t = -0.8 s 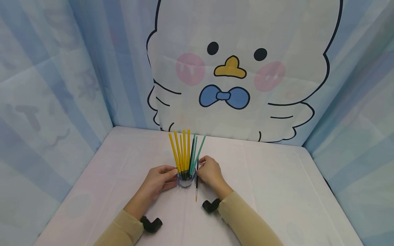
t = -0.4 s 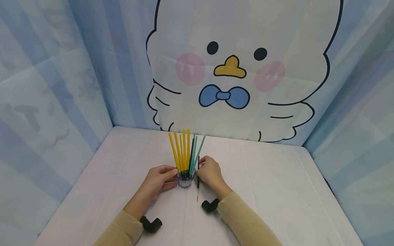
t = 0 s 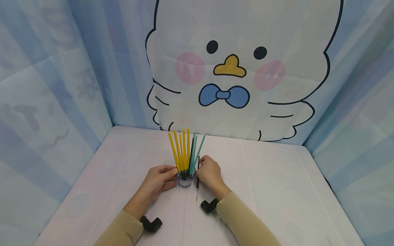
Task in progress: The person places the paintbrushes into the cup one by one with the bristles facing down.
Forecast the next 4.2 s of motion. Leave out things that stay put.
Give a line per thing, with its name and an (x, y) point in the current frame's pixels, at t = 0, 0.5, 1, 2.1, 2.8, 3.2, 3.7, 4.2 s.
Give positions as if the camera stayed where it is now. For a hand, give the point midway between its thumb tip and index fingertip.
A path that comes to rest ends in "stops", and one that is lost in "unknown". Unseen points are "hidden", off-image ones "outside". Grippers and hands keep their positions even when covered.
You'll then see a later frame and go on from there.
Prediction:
thin black paintbrush: (198, 178) (198, 179) (202, 180) (204, 178) (205, 174) (205, 171) (205, 168) (207, 159)
right hand: (201, 166) (201, 166) (203, 166) (203, 165) (207, 163) (208, 159) (210, 155) (213, 149)

